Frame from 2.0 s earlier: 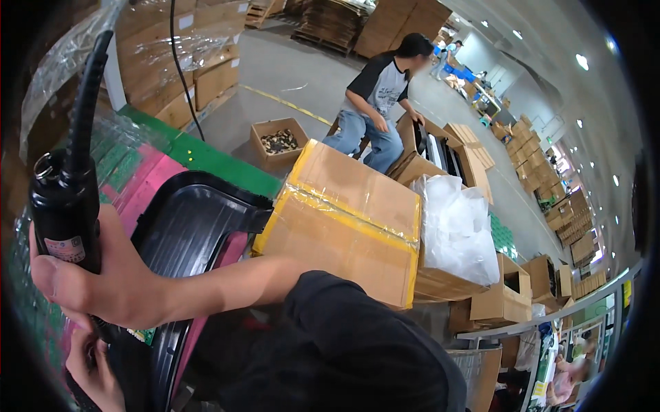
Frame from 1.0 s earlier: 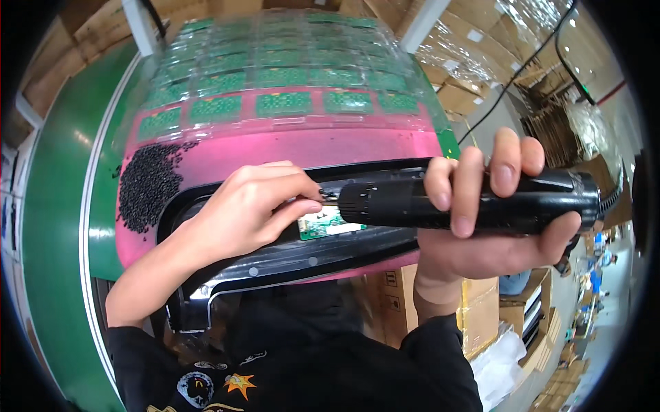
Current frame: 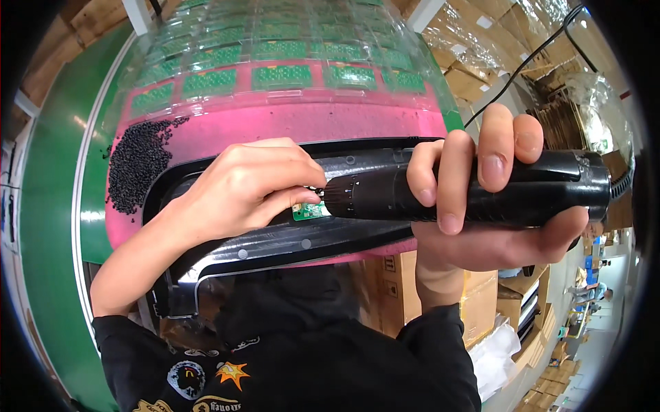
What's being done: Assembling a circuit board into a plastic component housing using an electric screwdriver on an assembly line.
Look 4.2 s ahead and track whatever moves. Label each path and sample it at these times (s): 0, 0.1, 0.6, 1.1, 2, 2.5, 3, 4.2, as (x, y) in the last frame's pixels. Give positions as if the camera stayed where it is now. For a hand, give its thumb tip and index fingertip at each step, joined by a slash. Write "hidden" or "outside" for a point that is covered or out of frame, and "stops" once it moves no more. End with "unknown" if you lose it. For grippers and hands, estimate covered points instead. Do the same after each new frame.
black electric screwdriver: (464, 192) (462, 193) (465, 139) (448, 127) (451, 190) (410, 157) (358, 122) (439, 171)
left hand: (305, 197)/(315, 181) (306, 197)/(312, 184) (302, 193)/(302, 185) (291, 213)/(297, 198) (312, 200)/(310, 187) (297, 149)/(291, 152) (290, 125)/(279, 129) (308, 190)/(307, 174)
right hand: (588, 238)/(533, 153) (584, 232)/(529, 154) (529, 120)/(463, 95) (493, 104)/(435, 89) (604, 226)/(558, 146) (533, 153)/(421, 92) (417, 93)/(341, 81) (607, 200)/(543, 95)

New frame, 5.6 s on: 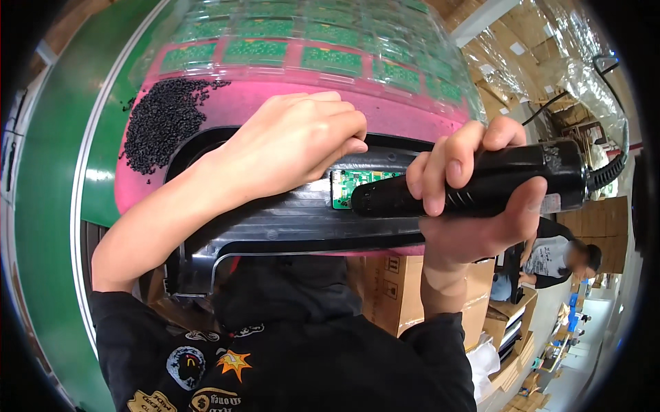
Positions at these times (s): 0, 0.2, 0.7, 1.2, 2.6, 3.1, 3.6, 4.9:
black electric screwdriver: (474, 185) (456, 181) (440, 181) (453, 212) (506, 194) (512, 183) (492, 179) (396, 57)
black plastic housing: (320, 203) (320, 203) (320, 203) (320, 203) (320, 203) (320, 203) (320, 203) (271, 121)
green circuit board: (356, 185) (356, 185) (356, 185) (356, 185) (356, 185) (356, 185) (356, 185) (220, 134)
left hand: (354, 146)/(350, 134) (352, 142)/(340, 132) (344, 167)/(347, 146) (340, 176)/(338, 158) (389, 293)/(437, 257) (155, 381)/(147, 377) (329, 288)/(361, 225) (88, 239)/(87, 217)
right hand: (560, 186)/(492, 131) (547, 189)/(476, 133) (494, 211)/(436, 128) (511, 242)/(473, 153) (551, 180)/(523, 145) (538, 198)/(510, 165) (539, 178)/(506, 138) (532, 156)/(543, 151)

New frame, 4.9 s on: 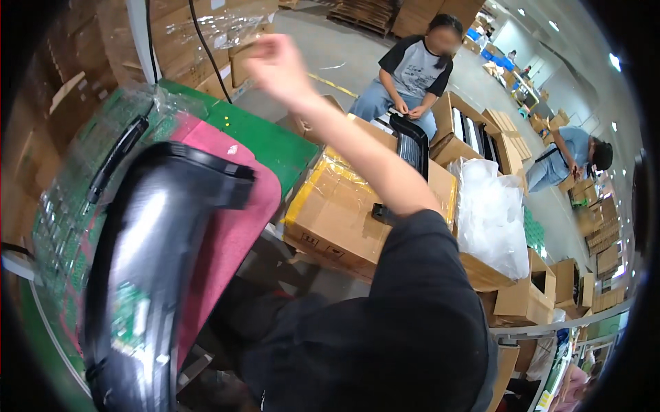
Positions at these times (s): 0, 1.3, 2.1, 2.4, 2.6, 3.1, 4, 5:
black plastic housing: (410, 160) (247, 216) (168, 311) (175, 322) (186, 322) (190, 292) stops
green circuit board: hidden (85, 134) (85, 134) (89, 135) (101, 118) (38, 236) (151, 279) (170, 278)
left hand: outside (118, 300)/(93, 269) (129, 316)/(128, 312) (131, 317)/(128, 312) (135, 308)/(128, 307) (98, 286)/(79, 268) (162, 308)/(140, 273) (175, 313)/(153, 285)
right hand: (247, 67)/(258, 47) (340, 180)/(337, 173) (112, 118)/(98, 109) (107, 121)/(96, 119) (116, 100)/(111, 100) (54, 194)/(54, 198) (193, 261)/(168, 233) (210, 260)/(178, 234)

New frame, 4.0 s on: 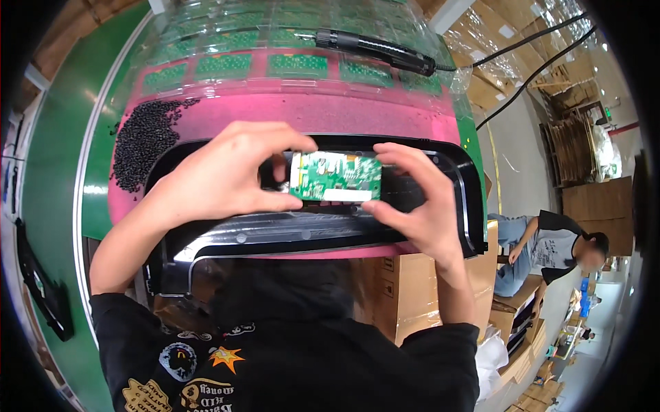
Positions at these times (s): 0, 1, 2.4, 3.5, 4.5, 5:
black electric screwdriver: (376, 51) (376, 51) (447, 93) (489, 236) (467, 129) (450, 123)
small black screws: (144, 139) (144, 139) hidden (326, 207) hidden hidden
left hand: (292, 202)/(313, 149) (290, 213)/(299, 166) (237, 144)/(239, 126) (311, 217)/(314, 196) (297, 200)/(299, 185) (295, 200)/(297, 190)
right hand: (371, 203)/(384, 159) (367, 210)/(373, 161) (490, 27)/(457, 19) (601, 281)/(593, 211) (457, 101)/(446, 93) (433, 99)/(426, 94)

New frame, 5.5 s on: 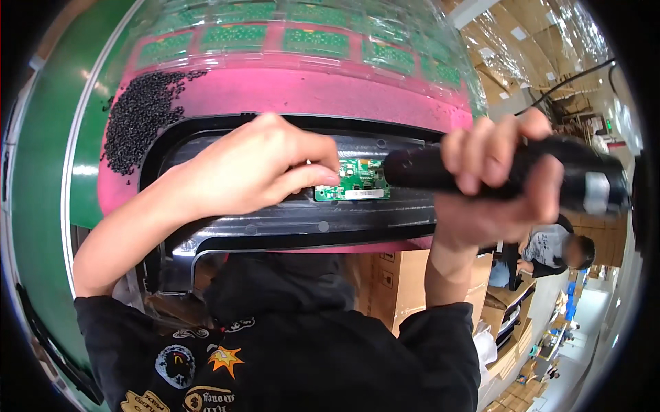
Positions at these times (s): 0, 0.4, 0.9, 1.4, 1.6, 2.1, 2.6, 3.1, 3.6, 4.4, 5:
black electric screwdriver: (500, 173) (499, 219) (477, 129) (450, 97) (453, 112) (484, 235) (495, 223) (454, 180) (454, 216) (492, 246) (514, 264)
small black screws: hidden (341, 176) hidden hidden hidden (333, 176) hidden hidden hidden (353, 200) hidden
left hand: (325, 179)/(323, 169) (330, 178)/(334, 172) (325, 127)/(321, 121) (319, 103)/(290, 115) (317, 113)/(302, 114) (323, 197)/(318, 167) (323, 194)/(318, 171) (323, 135)/(301, 134) (309, 173)/(307, 151) (338, 212)/(337, 189) (350, 203)/(355, 173)
right hand: (564, 170)/(531, 120) (608, 283)/(597, 202) (493, 112)/(444, 67) (394, 85)/(382, 61) (417, 99)/(388, 60) (601, 311)/(591, 198) (587, 264)/(544, 158) (438, 190)/(405, 135) (515, 256)/(460, 137) unknown

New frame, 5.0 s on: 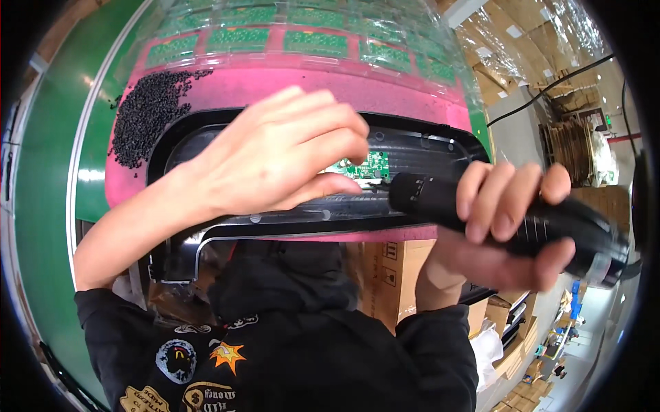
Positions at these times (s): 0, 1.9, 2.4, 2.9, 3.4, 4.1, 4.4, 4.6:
black electric screwdriver: (505, 218) (479, 154) (453, 102) (397, 30) stops
black plastic housing: (320, 183) (320, 183) (313, 184) (300, 156) (21, 133) (16, 228) stops
green circuit board: (363, 168) (363, 168) (365, 172) (311, 176) (125, 198) (12, 224) stops
black plastic housing: hidden (493, 276) (493, 276) (493, 276) (476, 283) (488, 254) (479, 144) (342, 190)
right hand: (570, 273)/(554, 191) (500, 159)/(479, 126) (474, 59)/(463, 63) (538, 98)/(554, 94) (474, 254)/(477, 256) (491, 258)/(492, 251) (480, 255)/(485, 254) (454, 240)/(459, 234)

